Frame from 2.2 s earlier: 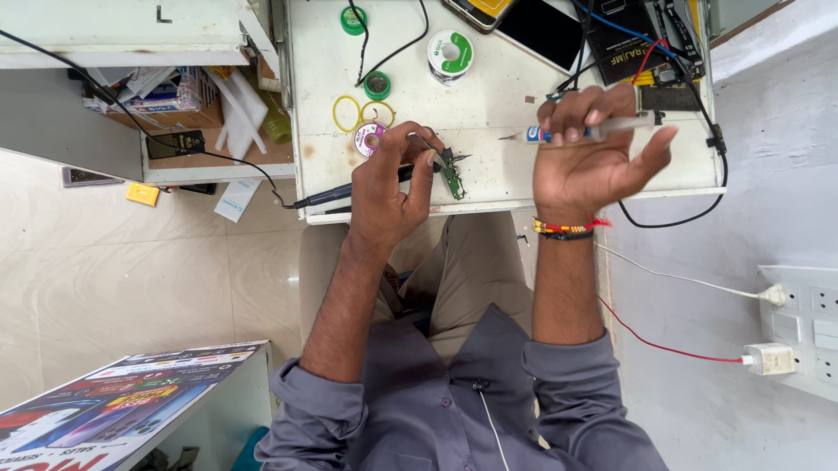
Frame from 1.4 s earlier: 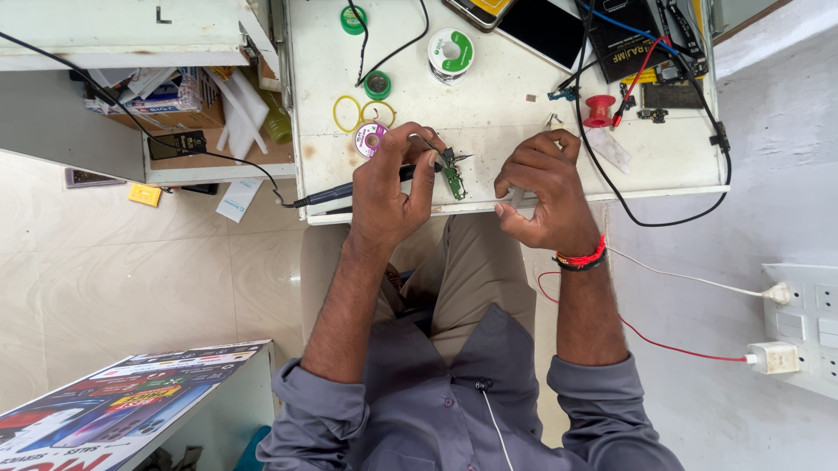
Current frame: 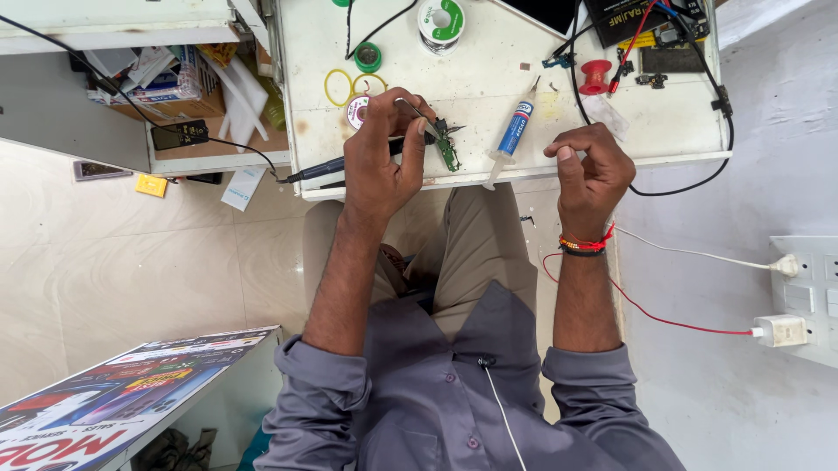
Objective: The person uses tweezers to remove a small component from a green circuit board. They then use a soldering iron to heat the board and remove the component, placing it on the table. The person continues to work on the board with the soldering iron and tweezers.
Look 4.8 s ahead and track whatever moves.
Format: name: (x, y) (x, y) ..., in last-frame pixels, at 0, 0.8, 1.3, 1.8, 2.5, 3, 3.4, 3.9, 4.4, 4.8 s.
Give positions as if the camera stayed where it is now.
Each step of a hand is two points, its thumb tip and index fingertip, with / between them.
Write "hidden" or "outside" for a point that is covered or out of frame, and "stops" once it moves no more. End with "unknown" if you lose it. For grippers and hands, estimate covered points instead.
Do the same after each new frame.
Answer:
right hand: (562, 143)/(555, 148) (440, 190)/(436, 169) (426, 191)/(425, 180) (421, 203)/(430, 176) (396, 232)/(409, 209) (399, 231)/(409, 208) (399, 232)/(412, 210) (340, 241)/(339, 225) (284, 214)/(288, 205) (287, 209)/(292, 199)

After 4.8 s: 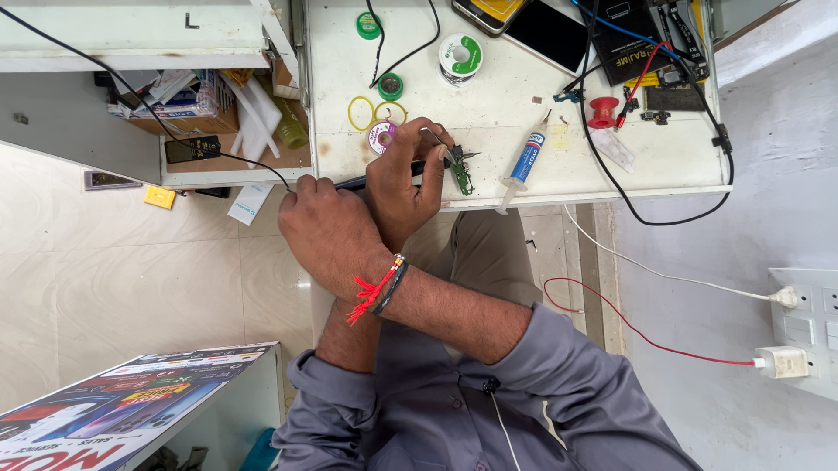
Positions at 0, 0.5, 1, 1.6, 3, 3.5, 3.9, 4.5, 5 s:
flux syringe with blue label: (525, 161) (525, 161) (525, 161) (525, 161) (541, 155) (554, 156) stops
black tweezers: (350, 197) (348, 194) (407, 290) (461, 380) (524, 217) (604, 209) (546, 152) (532, 154) (523, 158)
right hand: (308, 224)/(314, 215) (256, 221)/(259, 208) (476, 411)/(470, 400) (463, 355)/(454, 322) (510, 214)/(517, 200) (584, 199)/(593, 185) (519, 145)/(518, 132) (504, 148)/(504, 144) (493, 151)/(496, 146)

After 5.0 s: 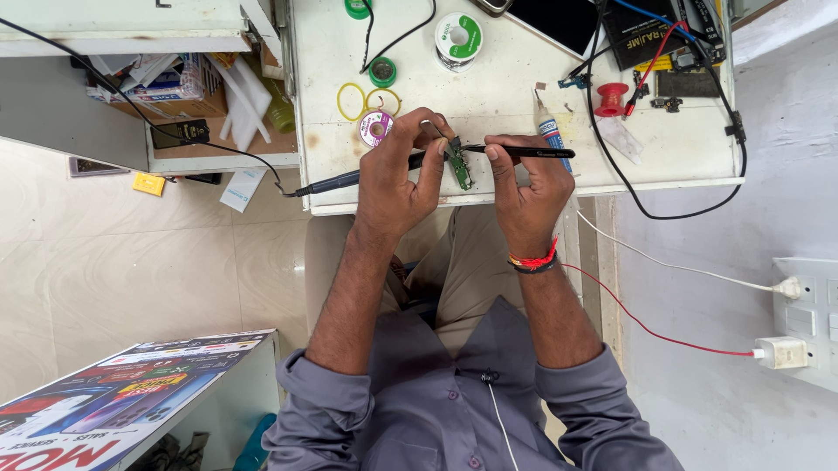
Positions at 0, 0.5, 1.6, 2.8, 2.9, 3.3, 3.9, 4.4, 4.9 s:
flux syringe with blue label: (554, 141) (554, 141) (554, 141) (554, 141) (554, 141) (554, 141) (554, 141) (564, 152) (577, 162)
black tweezers: (521, 150) (510, 177) (504, 188) (529, 181) (529, 184) (513, 184) (600, 221) (592, 208) (628, 227)
right hand: (489, 144)/(493, 138) (479, 161)/(488, 153) (477, 168)/(485, 159) (506, 165)/(509, 156) (504, 168)/(507, 159) (483, 169)/(490, 159) (569, 178)/(570, 162) (553, 204)/(561, 195) (570, 198)/(595, 214)

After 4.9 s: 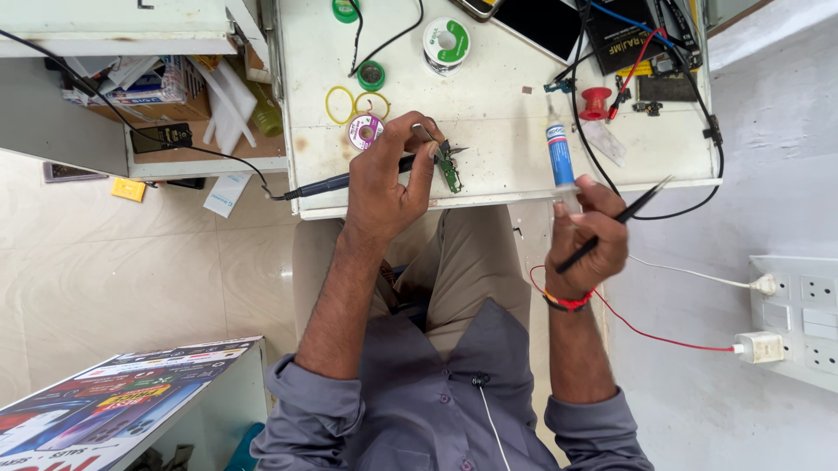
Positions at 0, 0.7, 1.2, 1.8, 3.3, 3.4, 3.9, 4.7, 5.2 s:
flux syringe with blue label: (562, 164) (524, 162) (522, 160) (524, 160) (524, 151) stops
black tweezers: (611, 226) (601, 191) (597, 188) (600, 188) (572, 225) (549, 232) (507, 216) (495, 182) (495, 180)
right hand: (556, 199)/(580, 214) (563, 164)/(591, 163) (559, 161)/(589, 161) (561, 159)/(591, 157) (523, 203)/(545, 211) (500, 212)/(523, 218) (452, 205)/(480, 204) (438, 193)/(471, 178) (439, 191)/(472, 178)

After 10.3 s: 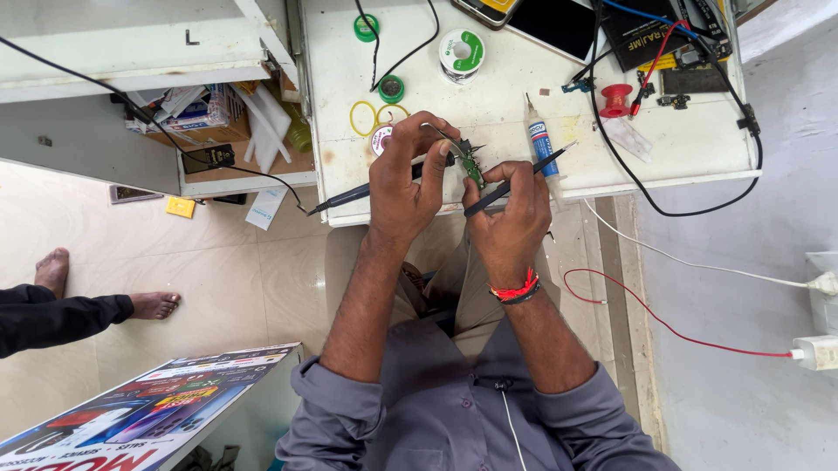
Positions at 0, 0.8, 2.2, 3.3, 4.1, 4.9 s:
black tweezers: (519, 181) (518, 181) (518, 182) (527, 190) (532, 198) (537, 180)
left hand: (446, 143)/(437, 121) (456, 145)/(452, 125) (454, 147)/(448, 126) (457, 142)/(452, 120) stops
right hand: (470, 182)/(495, 176) (471, 181)/(496, 176) (472, 183)/(498, 177) (484, 179)/(505, 168) (509, 176)/(517, 161) (514, 159)/(520, 152)

